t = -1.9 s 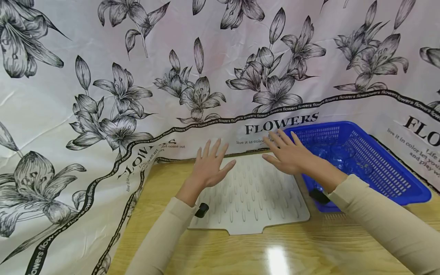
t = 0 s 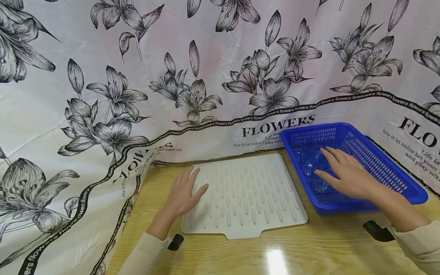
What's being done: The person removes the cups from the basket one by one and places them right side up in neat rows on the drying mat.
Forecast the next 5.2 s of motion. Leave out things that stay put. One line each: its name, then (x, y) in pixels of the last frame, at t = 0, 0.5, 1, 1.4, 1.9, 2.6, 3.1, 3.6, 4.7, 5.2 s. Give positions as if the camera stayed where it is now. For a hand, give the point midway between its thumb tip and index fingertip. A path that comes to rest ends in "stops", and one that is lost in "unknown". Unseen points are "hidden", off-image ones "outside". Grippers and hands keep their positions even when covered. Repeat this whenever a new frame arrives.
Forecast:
clear blue glass cup: (320, 182) (320, 182) (320, 182) (320, 182) (320, 182) (320, 182) (320, 182) (323, 178) (314, 170) (312, 168)
left hand: (207, 176) (205, 181) (201, 191) (197, 196) (193, 200) unknown
right hand: (319, 159) (333, 160) (334, 164) (331, 166) (330, 168) (327, 170) (326, 172) (324, 173) (316, 163) (315, 161)

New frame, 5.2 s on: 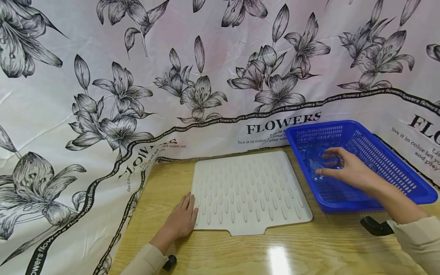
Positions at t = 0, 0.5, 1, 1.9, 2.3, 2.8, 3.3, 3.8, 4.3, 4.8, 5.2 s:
clear blue glass cup: (320, 167) (319, 163) (314, 159) (291, 152) (279, 152) (266, 153) (256, 150) (249, 151) (244, 153) (238, 157) (233, 158)
right hand: (321, 160) (322, 156) (316, 151) (291, 146) (280, 146) (267, 148) (257, 145) (251, 146) (246, 149) (239, 153) (234, 154)

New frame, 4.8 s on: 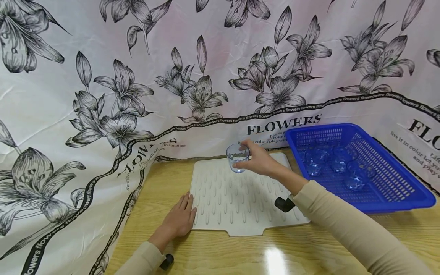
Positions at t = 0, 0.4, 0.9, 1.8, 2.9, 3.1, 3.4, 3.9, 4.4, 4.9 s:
clear blue glass cup: (238, 157) (233, 158) (227, 160) (218, 163) (218, 169) stops
right hand: (239, 154) (234, 154) (229, 156) (221, 160) (221, 164) (221, 164) (221, 164) (223, 162) (227, 160) (233, 161)

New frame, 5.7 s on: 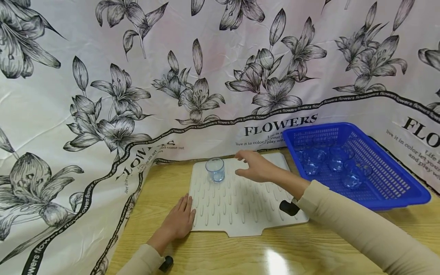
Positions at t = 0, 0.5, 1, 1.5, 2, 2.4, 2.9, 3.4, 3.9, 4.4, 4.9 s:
right hand: (238, 164) (256, 167) (278, 166) (298, 171) (312, 176) (329, 173) (349, 165) (361, 162) (361, 167) (357, 170) (356, 170)

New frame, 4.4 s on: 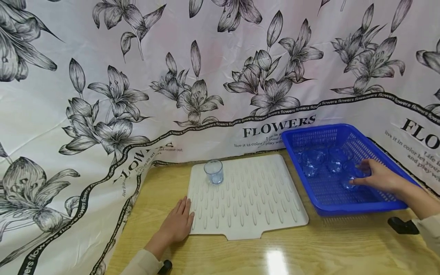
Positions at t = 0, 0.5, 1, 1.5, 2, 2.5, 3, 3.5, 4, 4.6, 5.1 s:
clear blue glass cup: (354, 176) (353, 175) (354, 170) (358, 164) (357, 161) (352, 163) (350, 164) (343, 165) (337, 166) (332, 165) (326, 165)
right hand: (356, 171) (354, 170) (355, 166) (356, 159) (354, 156) (352, 157) (348, 158) (342, 160) (336, 161) (331, 161) (324, 162)

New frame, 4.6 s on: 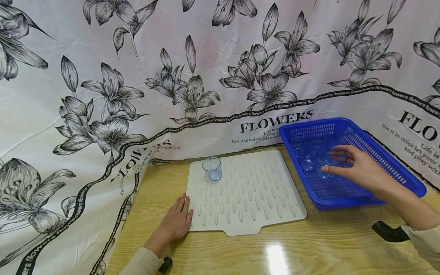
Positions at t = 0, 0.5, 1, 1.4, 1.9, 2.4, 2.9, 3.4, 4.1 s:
clear blue glass cup: (328, 163) (321, 163) (316, 164) (311, 162) (301, 162) (289, 161) (275, 158) (261, 159) (246, 162)
right hand: (328, 157) (321, 158) (317, 158) (312, 156) (302, 156) (290, 155) (276, 154) (262, 156) (247, 160)

